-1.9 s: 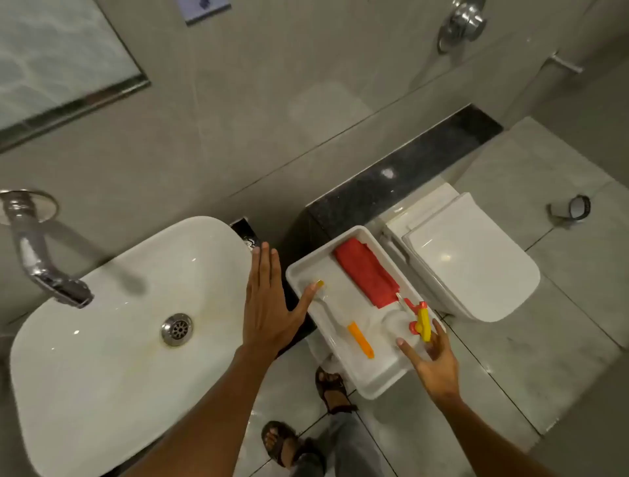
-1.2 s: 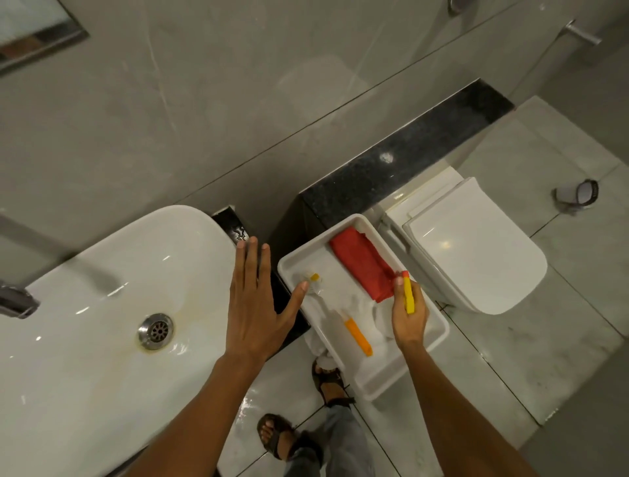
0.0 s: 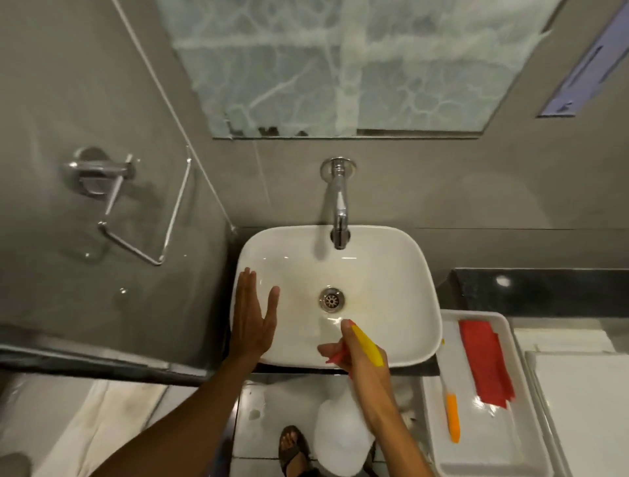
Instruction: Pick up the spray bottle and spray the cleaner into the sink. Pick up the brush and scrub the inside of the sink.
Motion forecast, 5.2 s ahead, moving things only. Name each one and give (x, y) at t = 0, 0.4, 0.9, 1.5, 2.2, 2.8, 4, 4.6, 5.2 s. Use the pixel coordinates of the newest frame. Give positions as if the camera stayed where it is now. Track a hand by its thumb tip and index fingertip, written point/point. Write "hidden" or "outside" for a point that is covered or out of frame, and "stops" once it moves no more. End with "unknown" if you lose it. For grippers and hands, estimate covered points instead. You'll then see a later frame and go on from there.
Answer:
white spray bottle with yellow and red trigger: (347, 408) (331, 402) (382, 416) (316, 418) (397, 387) (318, 424) (374, 430) (479, 435) (502, 418)
left hand: (276, 290)/(254, 270) (244, 298)/(228, 286) (275, 303)/(257, 276) (274, 306)/(257, 279) (273, 305)/(260, 282) (271, 304)/(256, 280) (271, 303)/(259, 284) (406, 319)/(386, 295) (471, 339)/(451, 291)
right hand: (349, 322)/(328, 351) (339, 312)/(326, 339) (399, 330)/(380, 355) (309, 324)/(299, 360) (403, 306)/(394, 325) (311, 330)/(305, 353) (383, 340)/(370, 367) (500, 374)/(483, 375) (506, 394)/(508, 393)

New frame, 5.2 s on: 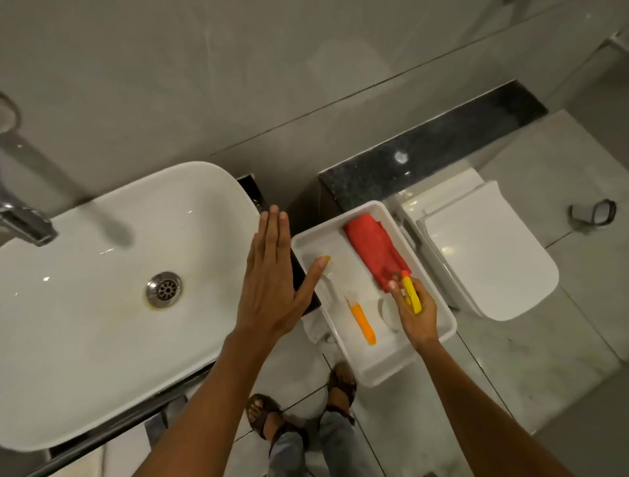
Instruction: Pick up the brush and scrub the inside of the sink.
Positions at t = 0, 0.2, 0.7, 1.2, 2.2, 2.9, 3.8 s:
white spray bottle with yellow and red trigger: (398, 307) (401, 309) (412, 314) stops
scrub brush with orange handle: (348, 299) (348, 299) (348, 299) (344, 300) (123, 390) (169, 372) (113, 372)
left hand: (320, 259)/(279, 213) (319, 259)/(281, 215) (319, 260)/(281, 217) (320, 261)/(282, 217) (12, 343)/outside outside outside
right hand: (391, 285)/(394, 282) (397, 292)/(401, 298) (373, 340)/(393, 348) (350, 311)/(358, 309) (142, 401)/(166, 398) (196, 405)/(194, 414) (156, 398)/(131, 421)

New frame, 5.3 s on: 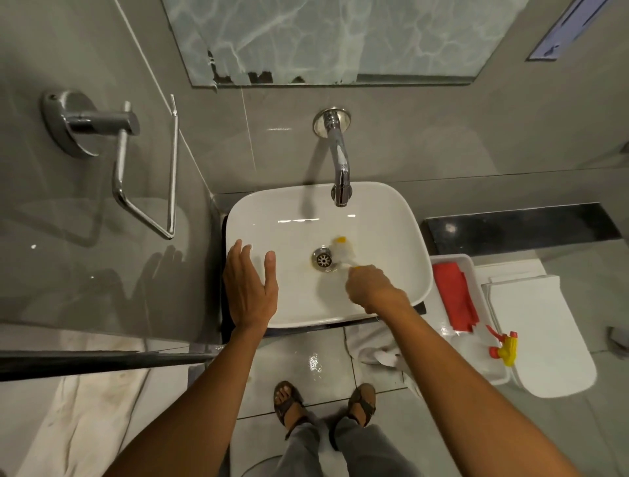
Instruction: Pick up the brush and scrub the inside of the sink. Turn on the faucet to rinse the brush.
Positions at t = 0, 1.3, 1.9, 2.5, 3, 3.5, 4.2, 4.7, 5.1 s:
scrub brush with orange handle: (351, 266) (359, 254) (361, 260) (357, 277) (368, 282) (365, 281) (369, 269) (368, 279) (360, 277)
left hand: (269, 254)/(250, 248) (353, 189)/(335, 200) (349, 196)/(337, 204) (347, 194)/(339, 201) (349, 195)/(337, 201) (349, 194)/(337, 202) (349, 194)/(336, 202) (350, 197)/(336, 204) (352, 200)/(346, 191)
right hand: (359, 284)/(354, 285) (359, 263)/(358, 279) (364, 272)/(362, 287) (363, 285)/(356, 306) (380, 285)/(370, 311) (376, 286)/(367, 310) (377, 278)/(367, 298) (378, 284)/(375, 309) (365, 289)/(372, 300)

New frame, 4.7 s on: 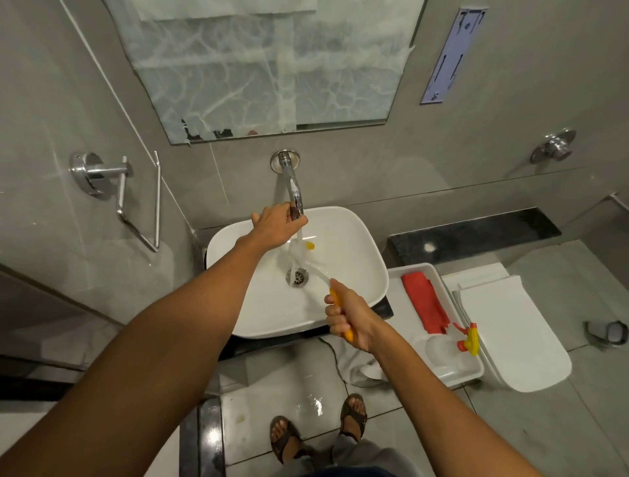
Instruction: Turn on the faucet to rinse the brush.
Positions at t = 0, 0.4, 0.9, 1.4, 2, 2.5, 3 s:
scrub brush with orange handle: (324, 279) (319, 280) (320, 282) (326, 274) (401, 277) (410, 308) (394, 315)
left hand: (304, 216)/(294, 222) (305, 217)/(301, 212) (313, 214)/(297, 217) (310, 206)/(286, 216) (366, 231)/(353, 243) (414, 266)/(383, 238) (410, 267)/(381, 241)
right hand: (334, 283)/(332, 302) (322, 288)/(333, 300) (322, 287)/(328, 304) (327, 279)/(331, 297) (406, 289)/(401, 306) (413, 314)/(412, 328) (395, 332)/(400, 328)

